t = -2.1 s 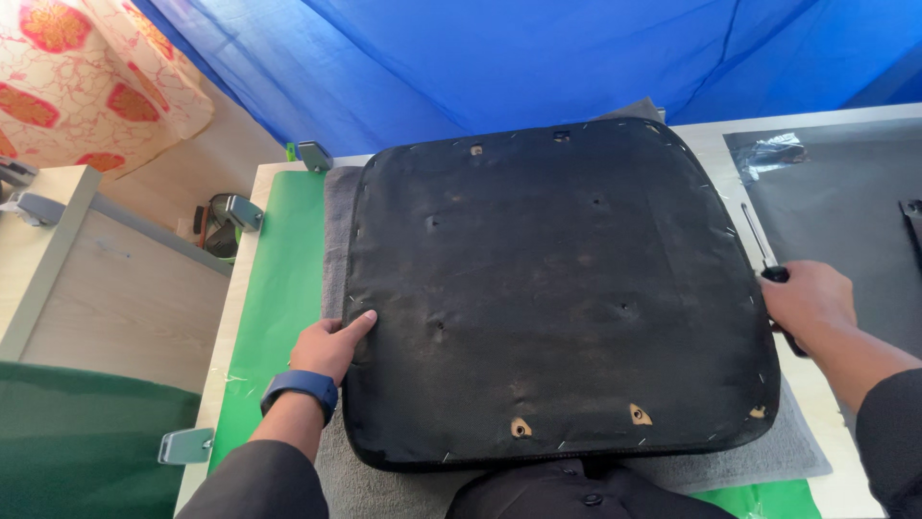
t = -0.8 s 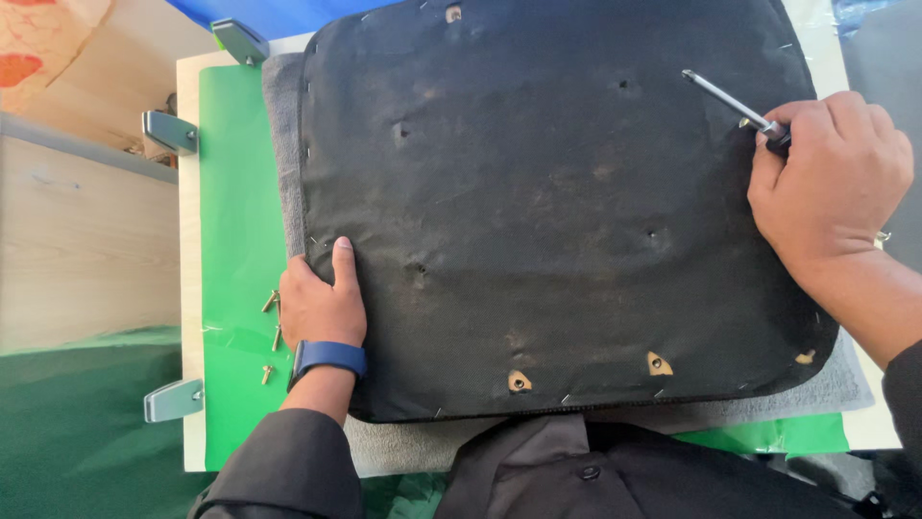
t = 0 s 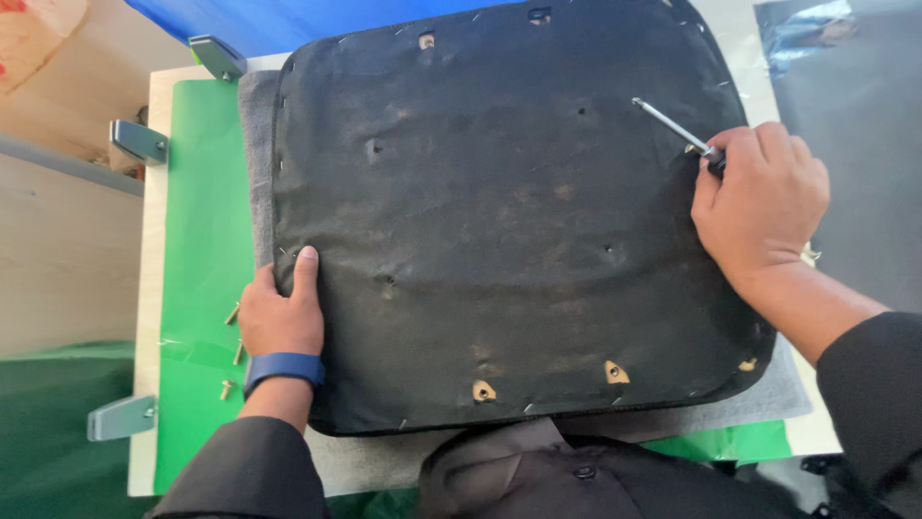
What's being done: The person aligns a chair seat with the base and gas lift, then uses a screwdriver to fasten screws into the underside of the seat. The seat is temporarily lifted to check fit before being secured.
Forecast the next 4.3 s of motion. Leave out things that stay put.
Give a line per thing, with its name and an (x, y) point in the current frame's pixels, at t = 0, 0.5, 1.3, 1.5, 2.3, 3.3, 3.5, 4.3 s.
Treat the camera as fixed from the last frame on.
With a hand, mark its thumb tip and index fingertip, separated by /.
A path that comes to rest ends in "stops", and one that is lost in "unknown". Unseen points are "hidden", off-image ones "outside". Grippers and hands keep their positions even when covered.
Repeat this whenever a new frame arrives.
black padded chair seat: (516, 216) (504, 215) (516, 206) (519, 206) (531, 225) (504, 247) (503, 252) (529, 298)
black-handled screwdriver: (716, 160) (710, 167) (723, 154) (723, 153) (750, 159) (682, 282) (654, 307) (578, 341)
silver screw: (689, 150) (685, 159) (697, 143) (696, 142) (711, 150) (640, 298) (628, 314) (527, 339)
left hand: (309, 250)/(272, 263) (300, 252)/(268, 280) (263, 245)/(284, 278) (266, 245)/(286, 275) (266, 261)/(285, 289) (257, 306)/(257, 300) (270, 320)/(266, 293) (352, 358)/(346, 322)
right hand: (715, 170)/(721, 170) (702, 170)/(713, 170) (721, 163)/(729, 158) (719, 159)/(728, 158) (722, 156)/(739, 161) (656, 308)/(665, 292) (645, 328)/(629, 291) (529, 361)/(535, 335)

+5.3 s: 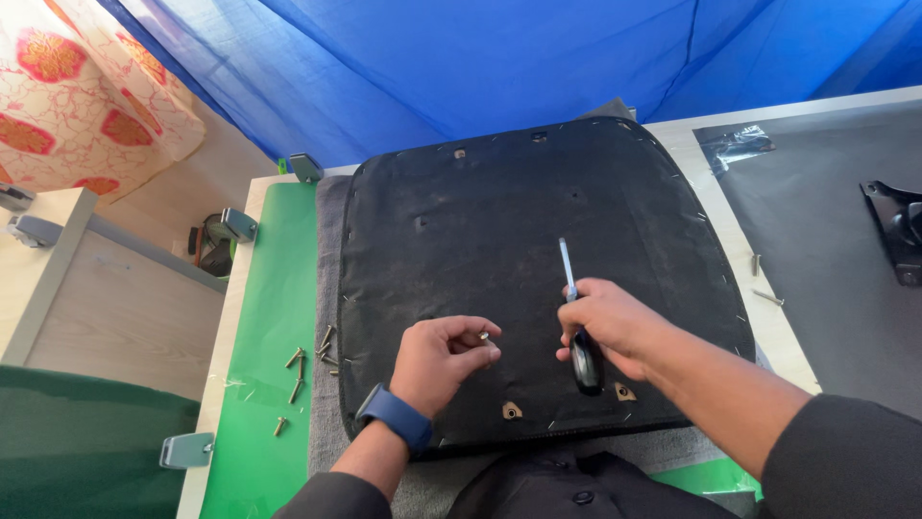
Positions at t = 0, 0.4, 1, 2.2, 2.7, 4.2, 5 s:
black-handled screwdriver: (575, 314) (672, 250) (693, 225) (688, 202) (607, 257) (537, 274) (504, 326)
silver screw: (486, 339) (381, 306) (368, 267) (366, 258) (456, 327) (496, 394) (502, 399)
left hand: (495, 350)/(496, 331) (390, 312)/(380, 305) (379, 268)/(377, 269) (378, 259)/(373, 257) (467, 338)/(460, 321) (497, 399)/(499, 389) (500, 406)/(501, 391)
right hand: (554, 319)/(553, 306) (648, 252)/(652, 257) (662, 237)/(705, 216) (665, 217)/(692, 190) (615, 257)/(587, 246) (518, 296)/(524, 282) (495, 352)/(495, 341)

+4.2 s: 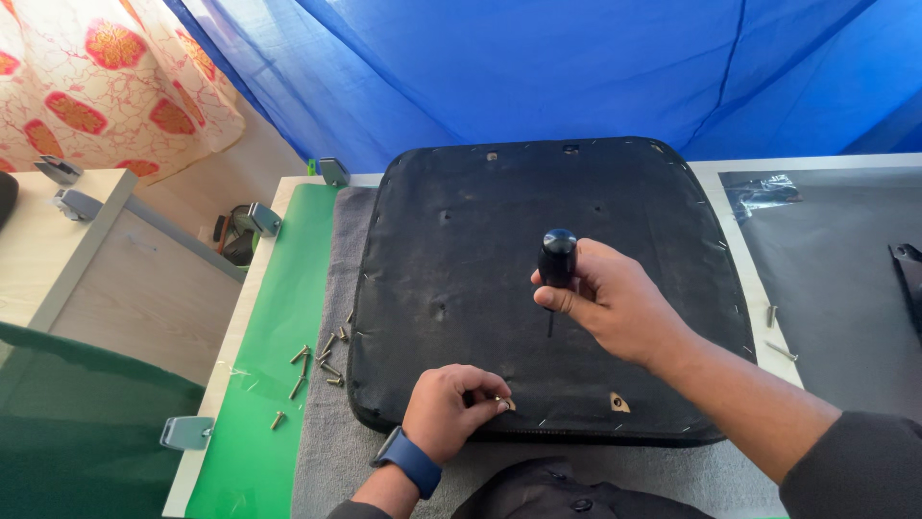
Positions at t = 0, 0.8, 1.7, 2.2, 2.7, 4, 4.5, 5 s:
black-handled screwdriver: (556, 277) (518, 323) (508, 332) (506, 336) (497, 342) (500, 352) (495, 348) (506, 344)
left hand: (503, 405)/(506, 395) (505, 414)/(507, 399) (505, 412)/(511, 400) (507, 416)/(511, 404) (517, 419)/(507, 410) (518, 408)/(509, 395) (525, 408)/(526, 396) (515, 412)/(514, 402)
right hand: (536, 296)/(542, 285) (507, 347)/(508, 338) (497, 357)/(501, 346) (493, 365)/(502, 352) (484, 375)/(500, 356) (485, 384)/(483, 336) (483, 384)/(493, 334) (495, 376)/(491, 340)

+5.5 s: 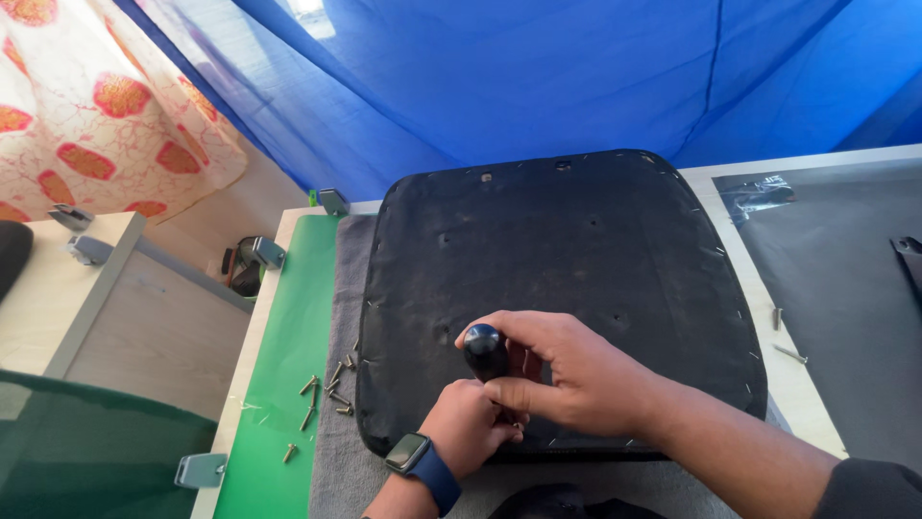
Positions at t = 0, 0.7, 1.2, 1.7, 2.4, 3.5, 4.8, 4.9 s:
black-handled screwdriver: (490, 365) (487, 363) (480, 366) (474, 376) (494, 377) (499, 364) (486, 372) (481, 369)
left hand: (520, 429)/(522, 418) (518, 426)/(518, 413) (509, 419)/(514, 411) (506, 418)/(509, 409) (516, 431)/(509, 416) (512, 411)/(514, 393) (500, 408)/(503, 403) (500, 406)/(505, 399)
right hand: (485, 396)/(469, 348) (477, 378)/(472, 333) (482, 372)/(451, 311) (482, 384)/(448, 330) (476, 411)/(476, 352) (487, 376)/(484, 315) (456, 391)/(439, 340) (477, 370)/(430, 346)

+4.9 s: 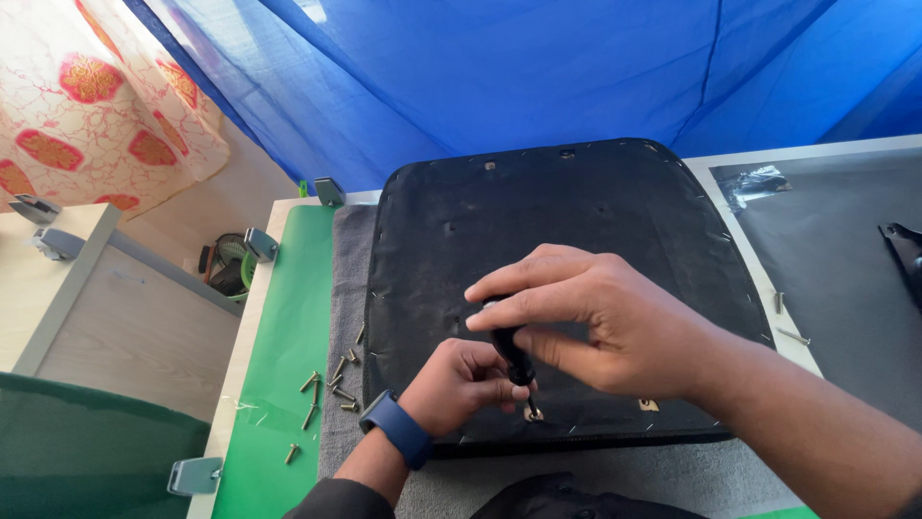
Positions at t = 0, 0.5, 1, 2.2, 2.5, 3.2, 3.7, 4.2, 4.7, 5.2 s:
black-handled screwdriver: (513, 352) (541, 354) (540, 349) (535, 352) (532, 349) (520, 346) (537, 357) stops
left hand: (523, 391)/(527, 383) (544, 402)/(534, 392) (541, 402)/(529, 400) (533, 401)/(533, 394) (535, 403)/(528, 389) (537, 398)/(518, 386) (535, 401)/(521, 383) (537, 400)/(532, 347) (530, 383)/(537, 343) (538, 391)/(543, 332)
right hand: (526, 348)/(479, 324) (538, 372)/(521, 332) (546, 377)/(514, 322) (544, 368)/(500, 306) (533, 357)/(508, 306) (521, 353)/(515, 300) (534, 374)/(527, 319) (534, 371)/(524, 319) (542, 361)/(504, 327) (553, 371)/(497, 322)

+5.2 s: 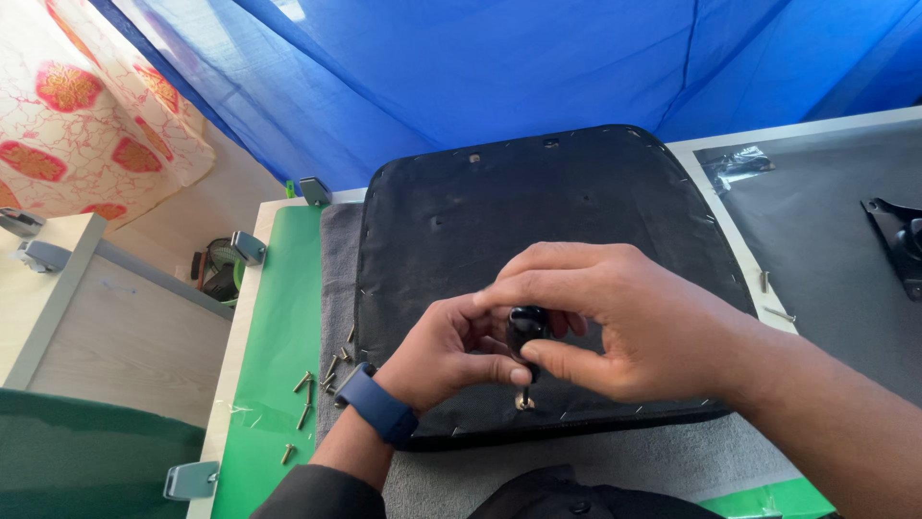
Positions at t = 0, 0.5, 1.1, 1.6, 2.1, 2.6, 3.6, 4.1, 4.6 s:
left hand: (525, 380)/(530, 321) (523, 369)/(531, 330) (509, 373)/(513, 325) (516, 362)/(519, 327) (523, 370)/(538, 351) (533, 377)/(535, 345) (540, 372)/(539, 335) (531, 373)/(531, 324) (533, 372)/(533, 338)
right hand: (536, 358)/(479, 311) (531, 364)/(491, 310) (529, 335)/(490, 307) (536, 338)/(499, 304) (527, 350)/(482, 300) (555, 346)/(504, 307) (545, 350)/(524, 308) (532, 353)/(513, 307) (536, 353)/(504, 294)

